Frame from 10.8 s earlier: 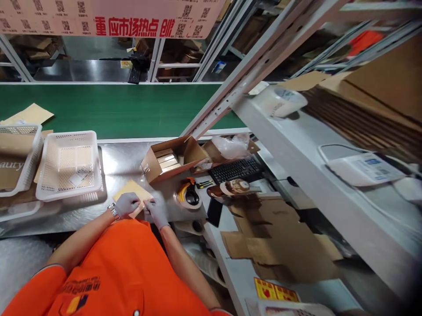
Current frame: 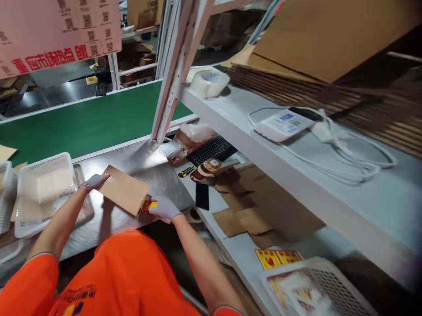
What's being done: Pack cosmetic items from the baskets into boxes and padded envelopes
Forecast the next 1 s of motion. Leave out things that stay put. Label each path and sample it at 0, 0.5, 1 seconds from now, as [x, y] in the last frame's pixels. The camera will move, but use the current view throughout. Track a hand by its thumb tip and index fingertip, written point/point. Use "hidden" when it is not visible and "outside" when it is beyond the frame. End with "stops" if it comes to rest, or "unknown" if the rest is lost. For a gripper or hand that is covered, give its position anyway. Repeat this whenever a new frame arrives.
yellow tape dispenser: [150, 205] [178, 200] [148, 206]
right hand: [152, 210]/[149, 206] [177, 196]/[178, 190] [151, 217]/[151, 203]

